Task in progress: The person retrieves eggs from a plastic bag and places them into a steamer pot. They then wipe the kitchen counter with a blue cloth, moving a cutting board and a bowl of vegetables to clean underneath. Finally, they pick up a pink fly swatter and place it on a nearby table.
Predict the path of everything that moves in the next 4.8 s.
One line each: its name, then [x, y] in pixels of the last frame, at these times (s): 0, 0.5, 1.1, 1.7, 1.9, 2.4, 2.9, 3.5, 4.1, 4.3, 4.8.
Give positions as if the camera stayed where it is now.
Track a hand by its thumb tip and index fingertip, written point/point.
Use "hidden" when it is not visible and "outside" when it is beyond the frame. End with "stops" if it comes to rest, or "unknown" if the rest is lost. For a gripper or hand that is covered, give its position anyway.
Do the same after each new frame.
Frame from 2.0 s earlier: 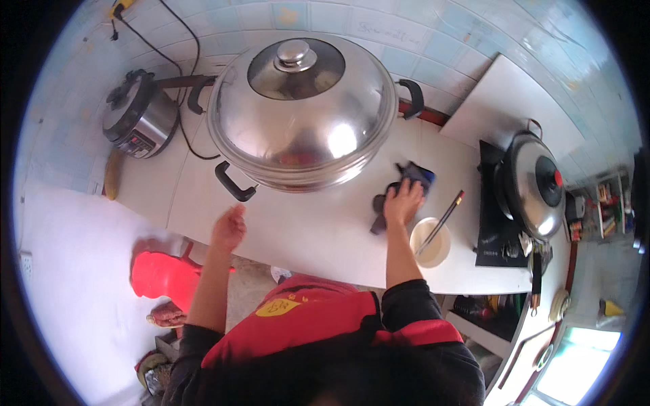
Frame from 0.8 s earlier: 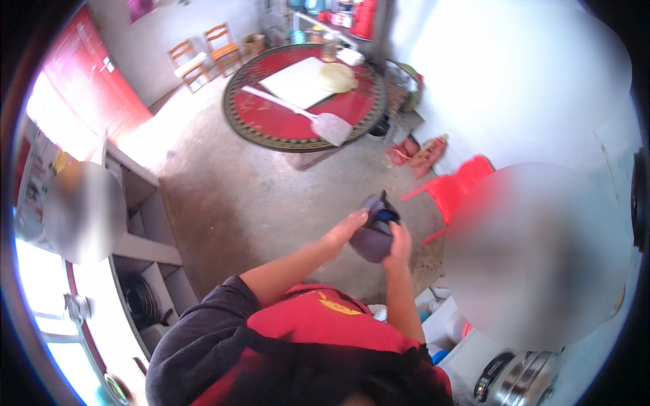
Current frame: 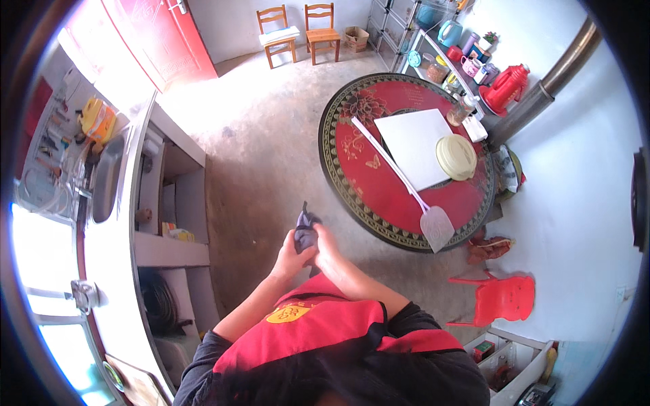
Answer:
blue and gray cloth: [305, 233] [272, 142] [270, 55] [270, 15] [268, 8] outside outside outside outside outside outside
left hand: [313, 248]/[301, 232] [267, 143]/[266, 139] [263, 45]/[266, 52] [253, 14]/[259, 17] [251, 7]/[260, 9] outside outside outside outside outside outside
right hand: [312, 224]/[305, 226] [286, 130]/[280, 133] [282, 48]/[273, 53] [278, 8]/[276, 11] [275, 1]/[273, 3] outside outside outside outside outside outside

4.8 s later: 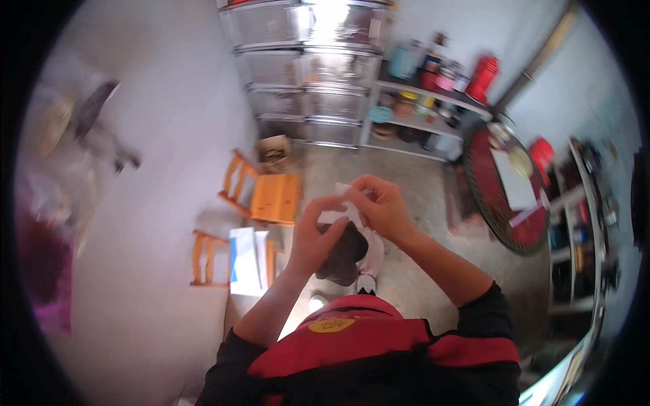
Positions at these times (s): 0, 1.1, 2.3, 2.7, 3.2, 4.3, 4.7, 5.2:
blue and gray cloth: [342, 254] [555, 306] [601, 260] [607, 234] [612, 219] [601, 206] [614, 197] [614, 195]
clear plastic bag of buns: [366, 242] [552, 324] [586, 275] [598, 247] [608, 228] [607, 221] stops
white steamed bun: hidden hidden hidden [594, 251] [607, 236] [609, 236] [612, 241] [618, 241]
left hand: [344, 222]/[340, 202] [564, 299]/[560, 303] [605, 256]/[602, 259] [611, 231]/[609, 234] [615, 216]/[614, 217] [603, 202]/[602, 202] [620, 204]/[620, 201] [620, 202]/[620, 200]
right hand: [350, 193]/[352, 198] [573, 341]/[571, 339] [576, 269]/[577, 267] [594, 253]/[594, 252] [606, 238]/[608, 235] [612, 239]/[609, 238] [615, 245]/[612, 242] [618, 241]/[617, 243]

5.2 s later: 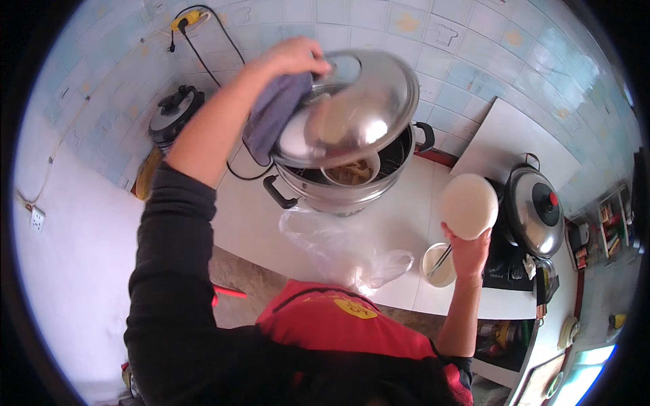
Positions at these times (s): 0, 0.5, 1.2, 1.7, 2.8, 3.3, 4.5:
blue and gray cloth: [272, 114] [137, 158] [134, 210] [226, 131] [254, 116] [228, 253] outside
clear plastic bag of buns: [343, 256] [343, 256] [343, 256] [343, 256] [343, 253] [321, 253] outside
white steamed bun: [469, 206] [419, 110] [304, 149] hidden hidden hidden hidden
domed steel steamer lid: [343, 108] [185, 115] [171, 163] [293, 118] [346, 130] stops
left hand: [325, 71]/[316, 61] [146, 98]/[140, 98] [137, 156]/[130, 154] [280, 86]/[272, 71] [292, 61]/[284, 55] [260, 217]/[268, 210] outside
right hand: [473, 224]/[468, 205] [435, 116]/[430, 111] [328, 145]/[299, 128] [418, 232]/[409, 207] [401, 264]/[398, 252] [354, 250]/[348, 237] outside

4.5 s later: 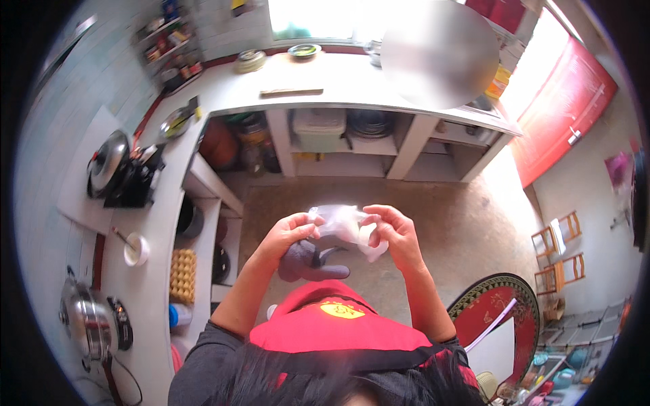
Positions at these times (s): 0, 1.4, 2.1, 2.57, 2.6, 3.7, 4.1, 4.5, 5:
blue and gray cloth: [306, 262] [534, 161] [562, 167] [572, 159] [571, 158] [576, 160] [578, 159] [577, 166] [569, 167]
clear plastic bag of buns: [345, 227] [559, 185] [599, 200] [615, 200] [616, 199] [623, 195] hidden hidden hidden
left hand: [312, 228]/[321, 225] [539, 152]/[538, 154] [565, 154]/[564, 155] [573, 147]/[573, 148] [573, 146]/[572, 147] [575, 148]/[573, 147] [577, 148]/[576, 148] [574, 150]/[573, 153] [566, 163]/[563, 159]
right hand: [379, 226]/[369, 211] [574, 184]/[577, 178] [615, 191]/[618, 188] [630, 185]/[631, 182] [631, 184]/[632, 181] unknown

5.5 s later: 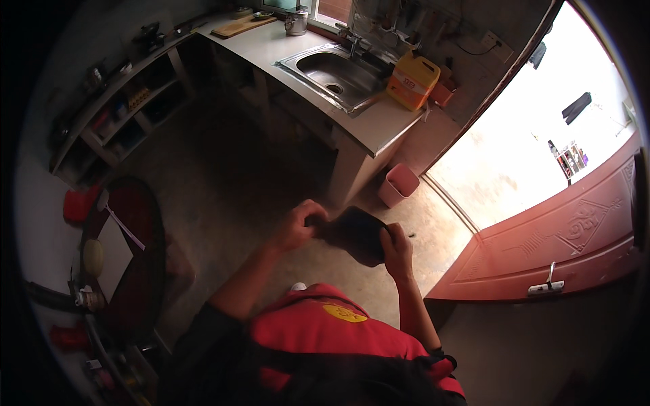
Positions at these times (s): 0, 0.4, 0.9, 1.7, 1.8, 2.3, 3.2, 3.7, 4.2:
blue and gray cloth: [355, 234] [312, 218] [292, 173] [282, 162] [274, 155] [261, 138] [193, 141] [168, 125] [232, 77]
left hand: [318, 228]/[323, 220] [259, 207]/[262, 200] [254, 186]/[258, 180] [215, 175]/[210, 169] [213, 166]/[210, 161] [211, 162]/[209, 154] [178, 134]/[191, 131] [178, 123]/[173, 122] [218, 86]/[218, 81]
right hand: [384, 231]/[386, 232] [348, 182]/[342, 185] [319, 128]/[317, 127] [327, 128]/[322, 125] [327, 127]/[321, 121] [318, 121]/[307, 110] [190, 139]/[183, 134] [196, 122]/[192, 132] [240, 65]/[227, 69]

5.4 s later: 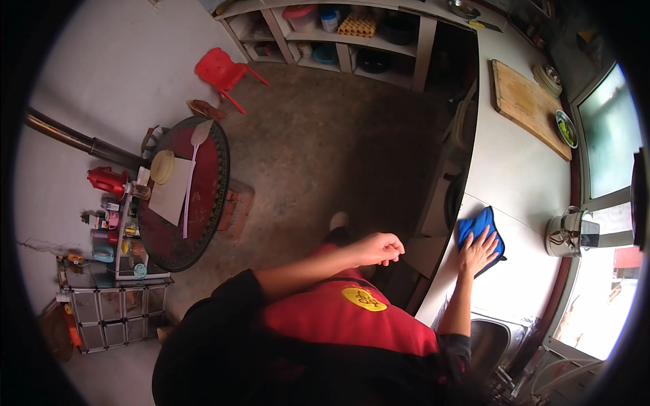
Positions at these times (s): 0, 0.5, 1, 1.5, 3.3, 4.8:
blue and gray cloth: [480, 238] [476, 232] [491, 167] [499, 148] [561, 185] [535, 203]
left hand: [398, 253]/[402, 253] [436, 229]/[438, 231] [472, 171]/[484, 155] [488, 151]/[492, 144] [474, 125]/[480, 125] [482, 122]/[486, 126]
right hand: [472, 235]/[490, 226] [466, 228]/[485, 219] [480, 170]/[497, 164] [487, 149]/[502, 141] [557, 175]/[566, 183] [527, 193]/[541, 201]

